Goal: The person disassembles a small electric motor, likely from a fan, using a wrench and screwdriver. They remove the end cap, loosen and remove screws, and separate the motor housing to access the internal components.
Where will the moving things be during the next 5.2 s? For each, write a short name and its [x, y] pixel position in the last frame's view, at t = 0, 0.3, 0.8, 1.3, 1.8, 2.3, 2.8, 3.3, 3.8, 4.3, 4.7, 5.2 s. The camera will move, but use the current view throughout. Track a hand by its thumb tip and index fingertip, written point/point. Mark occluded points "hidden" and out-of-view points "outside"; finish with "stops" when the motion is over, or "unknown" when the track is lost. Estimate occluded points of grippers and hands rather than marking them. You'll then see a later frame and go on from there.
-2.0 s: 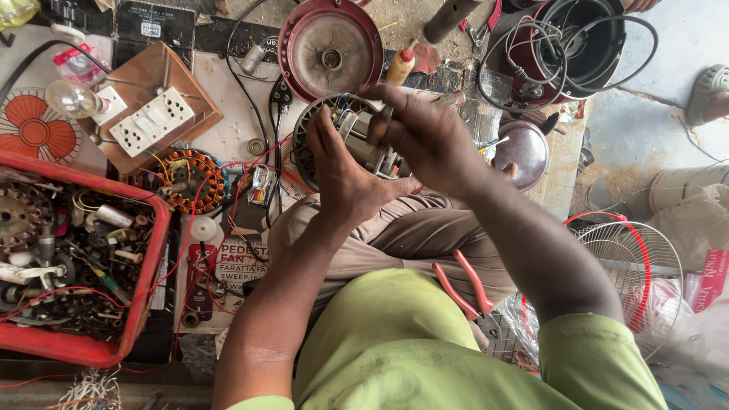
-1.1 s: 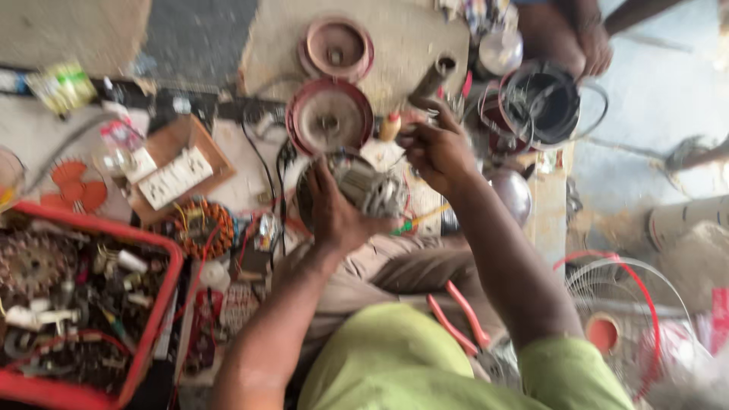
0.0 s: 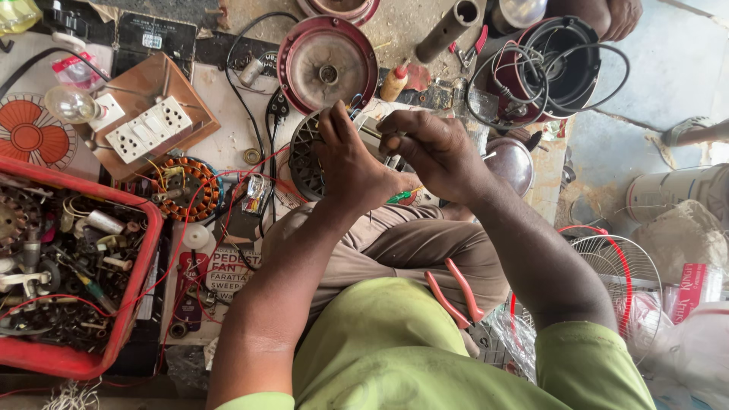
grey electric motor: [371, 141] [372, 144] [355, 156] [369, 160] [374, 150] [373, 148] [370, 142] [374, 148] [375, 152] [374, 161] [365, 150] [352, 148]
metal wrench: [385, 154] [395, 148] [408, 139] [418, 131] [446, 117] [407, 129] [411, 123] [415, 118] [419, 112] [412, 120] [407, 126] [400, 133]
left hand: [415, 174]/[336, 97] [403, 181]/[336, 106] [393, 190]/[329, 119] [407, 194]/[335, 121] [404, 180]/[332, 100] [401, 180]/[334, 103] [402, 179]/[338, 100] [411, 182]/[366, 114] [409, 183]/[368, 126] [397, 186]/[364, 134] [385, 180]/[355, 124] [379, 173]/[338, 123]
right hand: [392, 143]/[384, 127] [398, 138]/[390, 117] [410, 110]/[431, 70] [428, 110]/[431, 94] [473, 82]/[477, 69] [425, 104]/[429, 70] [403, 133]/[401, 113] [408, 117]/[411, 100] [419, 90]/[425, 71] [439, 79]/[446, 68] [443, 80]/[441, 72] [435, 77]/[436, 68]

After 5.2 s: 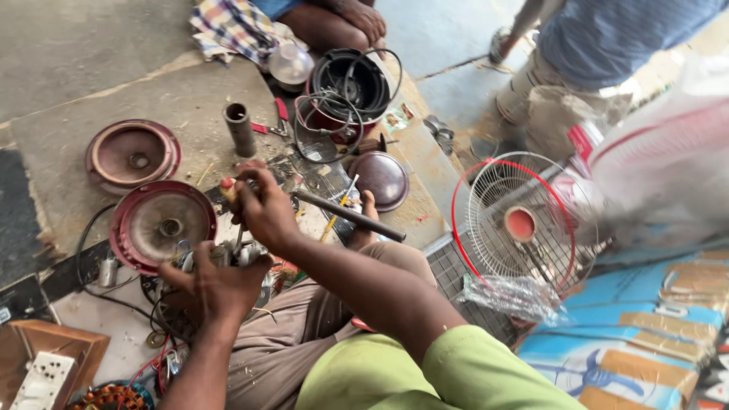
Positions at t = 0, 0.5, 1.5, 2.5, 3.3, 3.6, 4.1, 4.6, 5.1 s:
grey electric motor: [231, 260] [248, 257] [235, 247] [248, 254] [240, 263] [235, 264] [217, 270] [214, 266] [231, 258]
metal wrench: [241, 228] [240, 224] [238, 217] hidden hidden [335, 246] [306, 291] [293, 256] [279, 219]
left hand: [268, 261]/[206, 250] [277, 255]/[225, 240] [279, 250]/[221, 234] [294, 255]/[235, 240] [281, 266]/[222, 244] [252, 257]/[197, 239] [242, 289]/[155, 265] [172, 297]/[177, 271] [264, 269]/[179, 237]
right hand: [230, 172]/[229, 164] [281, 164]/[274, 146] [224, 169]/[207, 175] [255, 178]/[249, 184] [244, 152]/[237, 156] [314, 193]/[305, 201] [245, 249]/[248, 252] [257, 284]/[208, 228] [278, 277]/[233, 232]

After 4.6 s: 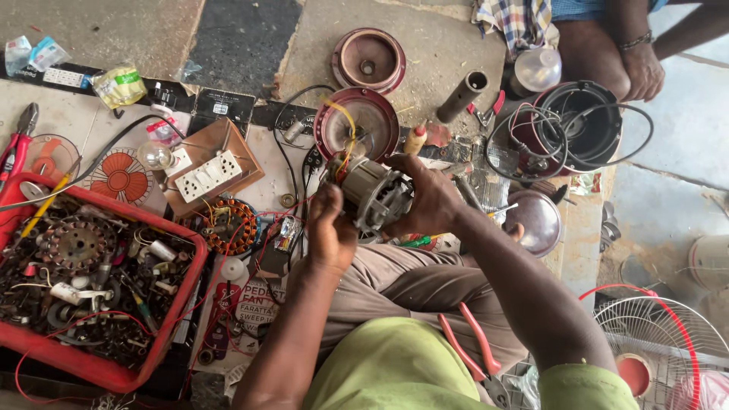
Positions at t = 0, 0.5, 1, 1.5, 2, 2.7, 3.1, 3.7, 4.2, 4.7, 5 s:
grey electric motor: [371, 191] [385, 195] [388, 196] [390, 196] [389, 198] [388, 202] [387, 209] [390, 203] [387, 201] [387, 199] [389, 208]
metal wrench: [434, 235] [452, 198] [471, 158] [430, 165] [424, 172] [419, 176] [415, 205] [441, 170] [434, 175] [428, 180] [424, 183]
left hand: [332, 190]/[342, 172] [405, 226]/[370, 150] [416, 223]/[382, 167] [414, 223]/[389, 170] [416, 228]/[386, 170] [418, 221]/[402, 183] [423, 232]/[399, 193] [419, 225]/[397, 187] [415, 215]/[399, 183] [413, 212]/[400, 185] [423, 231]/[399, 193]
right hand: [390, 232]/[391, 160] [400, 238]/[398, 177] [497, 124]/[471, 111] [456, 118]/[439, 105] [449, 128]/[433, 117] [454, 124]/[439, 128] [435, 145]/[421, 148] [488, 132]/[464, 120] [449, 183]/[441, 161] [433, 174]/[424, 166] [463, 144]/[446, 137]

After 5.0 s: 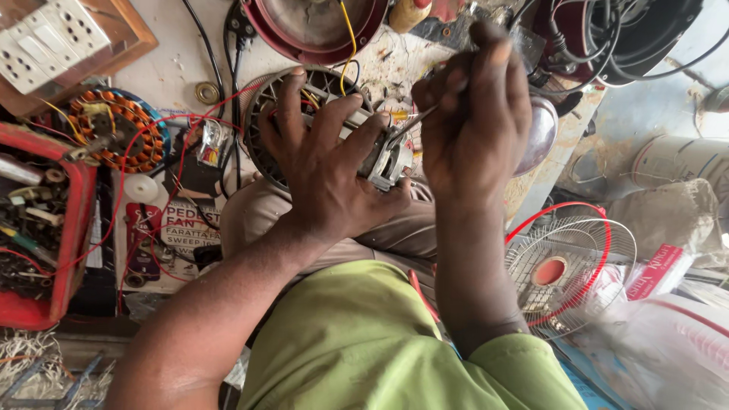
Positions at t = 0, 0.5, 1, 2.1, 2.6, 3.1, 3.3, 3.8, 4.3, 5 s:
grey electric motor: [362, 142] [360, 144] [348, 128] [348, 136] [349, 136] [347, 134] [349, 133] [344, 133] [352, 136] [352, 135]
metal wrench: [421, 117] [405, 108] [436, 107] [394, 145] [405, 141] [416, 135] [402, 145] [402, 144] stops
left hand: [406, 180]/[380, 122] [403, 167]/[375, 117] [398, 165]/[300, 62] [373, 186]/[313, 104] [369, 187]/[316, 99] [369, 186]/[311, 93] [373, 185]/[311, 92] [371, 183]/[314, 93] [379, 185]/[314, 95] [373, 187]/[316, 97]
right hand: [501, 62]/[476, 41] [426, 41]/[424, 41] [536, 73]/[516, 25] [444, 140]/[439, 127] [411, 6]/[399, 11] [519, 75]/[488, 72] [489, 120]/[454, 119] [443, 149]/[412, 149] [498, 133]/[462, 139] [516, 132]/[475, 129]

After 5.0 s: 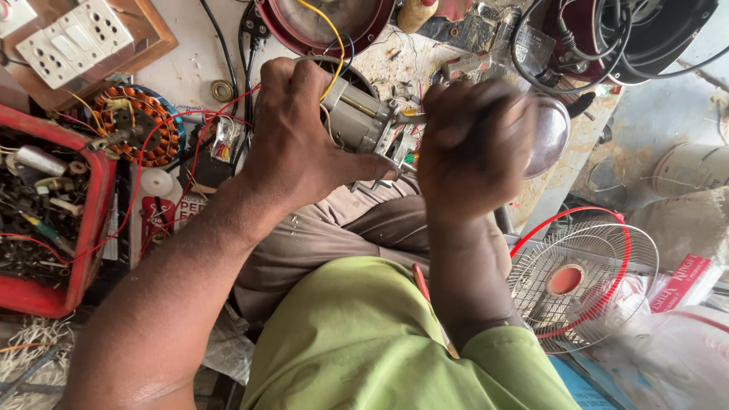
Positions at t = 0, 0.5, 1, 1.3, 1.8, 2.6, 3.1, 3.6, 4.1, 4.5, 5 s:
metal wrench: [415, 118] [458, 117] [499, 124] [517, 104] [436, 116] [419, 86] [426, 110] [418, 119] [437, 95] [417, 129] [401, 103]
yellow-handled screwdriver: [410, 112] [410, 112] [410, 112] [410, 112] [410, 112] [410, 112] [410, 112] [410, 112] [410, 112] [410, 112] [432, 130]
left hand: [383, 175]/[327, 81] [378, 177]/[330, 91] [376, 172]/[325, 89] [373, 157]/[319, 83] [376, 160]/[324, 71] [377, 164]/[325, 86] [381, 158]/[328, 66] [381, 163]/[323, 71] [376, 166]/[321, 79] [375, 162]/[321, 81] [370, 166]/[316, 81]
right hand: [530, 106]/[488, 106] [495, 58]/[485, 51] [535, 109]/[536, 105] [529, 96]/[531, 70] [468, 87]/[478, 59] [423, 44]/[420, 39] [465, 65]/[464, 53] [457, 101]/[465, 76] [469, 29]/[462, 48] [423, 105]/[409, 105] [400, 100]/[403, 117]

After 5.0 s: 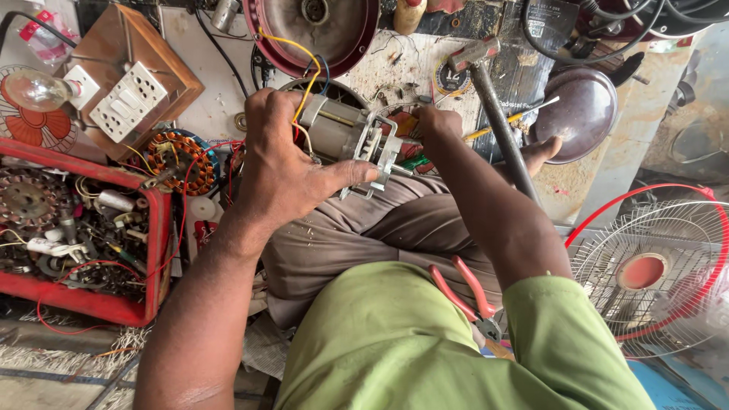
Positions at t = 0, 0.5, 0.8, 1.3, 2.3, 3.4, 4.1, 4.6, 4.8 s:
grey electric motor: [342, 133] [341, 139] [341, 138] [342, 129] [340, 135] hidden [353, 147] [353, 156] [351, 155]
metal wrench: [410, 104] [403, 119] stops
yellow-handled screwdriver: [431, 133] [458, 143] [423, 160] [399, 165] [403, 167] [394, 161] [387, 153] [381, 167] [377, 175]
right hand: [411, 100]/[419, 115] [468, 139]/[461, 123] [435, 176]/[429, 154] [410, 187]/[405, 158] [419, 175]/[406, 160] [407, 176]/[393, 150] [408, 183]/[397, 165] [397, 193]/[382, 171] [390, 194]/[377, 169]

